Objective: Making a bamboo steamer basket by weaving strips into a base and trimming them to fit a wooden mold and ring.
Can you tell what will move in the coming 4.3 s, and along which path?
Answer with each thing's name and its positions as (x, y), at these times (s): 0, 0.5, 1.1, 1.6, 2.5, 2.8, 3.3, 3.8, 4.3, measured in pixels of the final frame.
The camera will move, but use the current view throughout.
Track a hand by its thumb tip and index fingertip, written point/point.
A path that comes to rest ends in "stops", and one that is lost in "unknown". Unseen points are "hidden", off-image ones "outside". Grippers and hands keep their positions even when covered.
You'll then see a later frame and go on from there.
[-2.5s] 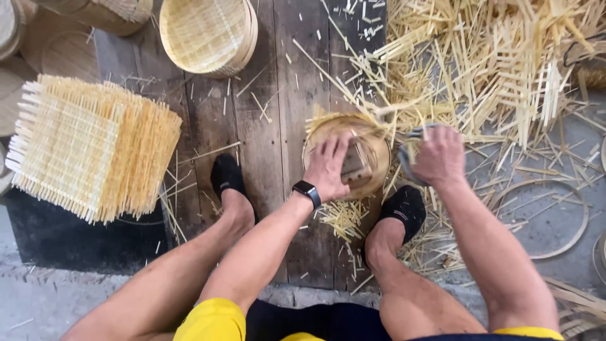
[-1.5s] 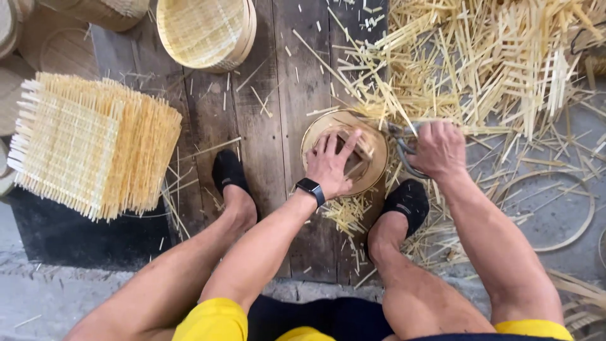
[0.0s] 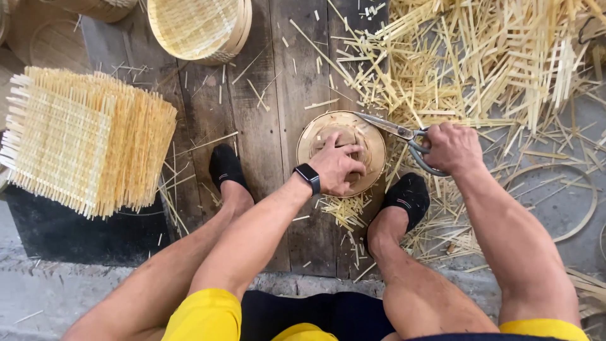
large metal scissors: (405, 134) (407, 135) (459, 118) stops
round wooden mold with handle: (342, 153) (345, 158) (349, 164) (347, 160) (352, 137) (356, 139) (373, 141) (431, 137) (460, 144)
round woven bamboo basket: (341, 153) (344, 158) (349, 164) (347, 160) (352, 137) (349, 127) (370, 114) (327, 131) (331, 121)
left hand: (347, 186)/(362, 176) (351, 191)/(358, 185) (354, 120)/(352, 119) (318, 116)/(314, 117) (326, 172)/(330, 165) (317, 161)/(315, 167) (341, 122)/(344, 113) (288, 107)/(294, 125) (330, 169)/(342, 155)
right hand: (423, 146)/(436, 146) (409, 148)/(434, 143) (386, 152)/(390, 148) (384, 159)/(397, 152) (384, 166)/(381, 168) (378, 166)/(416, 130) (350, 173)/(393, 123) (433, 163)/(466, 119) (440, 153)/(489, 119)

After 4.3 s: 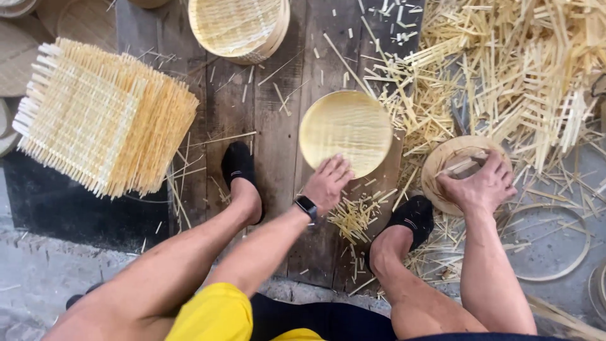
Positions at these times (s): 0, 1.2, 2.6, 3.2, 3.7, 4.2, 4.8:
round wooden mold with handle: (464, 173) (469, 167) (356, 143) hidden hidden hidden hidden
round woven bamboo basket: (346, 134) (232, 7) (240, 18) stops
woven bamboo mat: (78, 118) (78, 118) (71, 81) (359, 152) (356, 140) (363, 141) (363, 141)
thin bamboo ring: (543, 242) (543, 242) (543, 242) (543, 242) (564, 244) (559, 196) (420, 268)
left hand: (337, 181)/(351, 168) (259, 63)/(258, 40) (109, 80)/(118, 93) (309, 151)/(291, 135) (317, 144)/(308, 131) (374, 134)/(369, 106) (379, 156)/(391, 181)
right hand: (445, 179)/(494, 153) (453, 176)/(508, 155) (417, 160)/(407, 160) (399, 165)/(403, 161) (503, 217)/(528, 220) outside (410, 198)/(424, 184)

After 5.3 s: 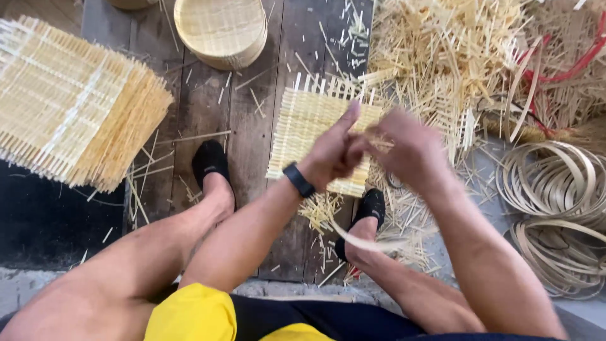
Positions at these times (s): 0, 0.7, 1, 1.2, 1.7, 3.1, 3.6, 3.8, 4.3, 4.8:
woven bamboo mat: (322, 134) (322, 134) (322, 134) (332, 145) (333, 147) (349, 138) (333, 147) (331, 150) (325, 156) (325, 148)
thin bamboo ring: (383, 194) (354, 120) (336, 136) (335, 143) (341, 149) (346, 128) (342, 127) (341, 132) (334, 140) (338, 144)
left hand: (348, 103)/(356, 144) (286, 99)/(302, 106) (290, 131)/(285, 126) (289, 143)/(285, 139) (289, 143)/(284, 138) (337, 112)/(339, 109) (334, 105)/(337, 108) (335, 104)/(335, 109) (308, 114)/(291, 136) (315, 128)/(304, 123)
right hand: (370, 137)/(375, 134) (399, 128)/(389, 132) (367, 149)/(371, 143) (364, 154)/(371, 147) (368, 153)/(372, 149) (309, 174)/(314, 150) (347, 111)/(348, 112) (350, 115)/(350, 128) (347, 119)/(345, 138) (470, 133)/(459, 142)

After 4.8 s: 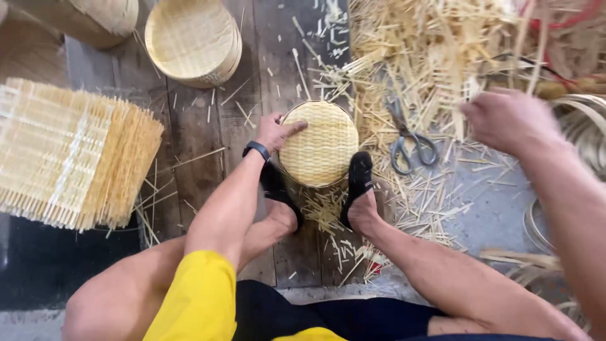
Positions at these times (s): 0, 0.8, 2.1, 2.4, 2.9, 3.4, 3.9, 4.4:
large metal scissors: (404, 134) (400, 137) (379, 145) (377, 146) (368, 146) (373, 146) (379, 145) (372, 145)
round wooden mold with handle: hidden (321, 150) (326, 149) (326, 151) (321, 158) (326, 153) (329, 155) (325, 162)
woven bamboo mat: (318, 144) (318, 146) (325, 148) (326, 150) (320, 155) (325, 151) (328, 155) (324, 161)
left hand: (305, 125)/(294, 121) (322, 184)/(334, 130) (339, 163)/(319, 120) (340, 175)/(328, 127) (328, 189)/(335, 131) (343, 176)/(316, 122) (332, 189)/(337, 130) (316, 194)/(344, 148)
right hand: (469, 103)/(460, 114) (395, 165)/(414, 152) (385, 156)/(401, 158) (378, 152)/(394, 145) (387, 154)/(391, 150) (383, 158)/(395, 159) (387, 153)/(401, 152) (373, 157)/(390, 140)

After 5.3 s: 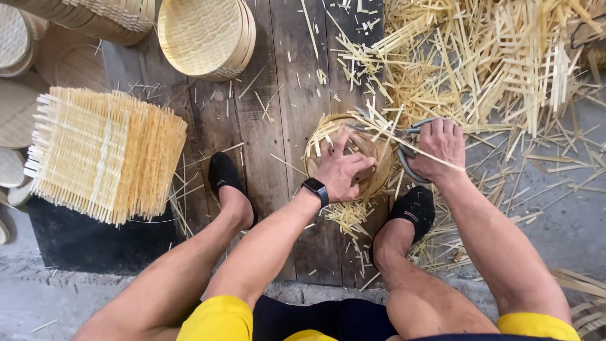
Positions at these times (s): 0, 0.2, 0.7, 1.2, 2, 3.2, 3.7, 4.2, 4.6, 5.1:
large metal scissors: (401, 135) (406, 135) (415, 134) (408, 135) (399, 136) (471, 127) stops
round wooden mold with handle: (348, 158) (347, 155) (348, 154) (345, 155) (344, 158) (354, 169) (352, 165) (353, 145) (352, 148) (388, 154)
woven bamboo mat: (348, 157) (347, 154) (349, 154) (344, 155) (343, 157) (356, 168) (353, 164) (353, 146) (352, 149) (387, 137)
left hand: (352, 186)/(375, 160) (344, 189)/(375, 165) (372, 191)/(355, 134) (337, 182)/(368, 145) (362, 185)/(364, 143) (368, 127)/(362, 124) (315, 145)/(313, 148) (316, 159)/(323, 159) (328, 173)/(329, 171) (367, 149)/(365, 128)
right hand: (405, 148)/(429, 131) (435, 141)/(448, 140) (436, 142)/(447, 137) (423, 148)/(449, 138) (421, 151)/(441, 137) (389, 159)/(394, 162) (390, 168)/(391, 175) (389, 171)/(382, 171) (384, 175)/(381, 178) (380, 165)/(380, 149)

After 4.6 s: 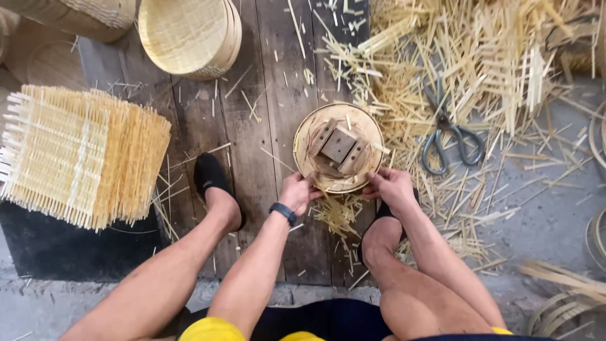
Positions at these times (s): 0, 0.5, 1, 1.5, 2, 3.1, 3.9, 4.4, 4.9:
round wooden mold with handle: (338, 147) (373, 151) (410, 155) (452, 157) (454, 160) (372, 134) (333, 129) hidden hidden
woven bamboo mat: (338, 147) (370, 132) (318, 128) (322, 125) (193, 25) stops
woven bamboo mat: (55, 156) (55, 156) (55, 156) (55, 156) (55, 156) (55, 156) (40, 142) (311, 113) (334, 132)
left hand: (315, 172)/(316, 170) (353, 144)/(350, 126) (271, 120)/(289, 126) (295, 168)/(306, 147) (199, 74)/(212, 61) (300, 132)/(305, 123) (97, 147)/(82, 137) (325, 165)/(332, 154) (289, 136)/(283, 131)
right hand: (369, 173)/(367, 177) (365, 162)/(365, 147) (433, 168)/(415, 147) (437, 161)/(484, 145) (442, 164)/(484, 146) (410, 132)/(396, 124) (369, 150)/(365, 160) (407, 124)/(381, 128) (369, 136)/(376, 127)

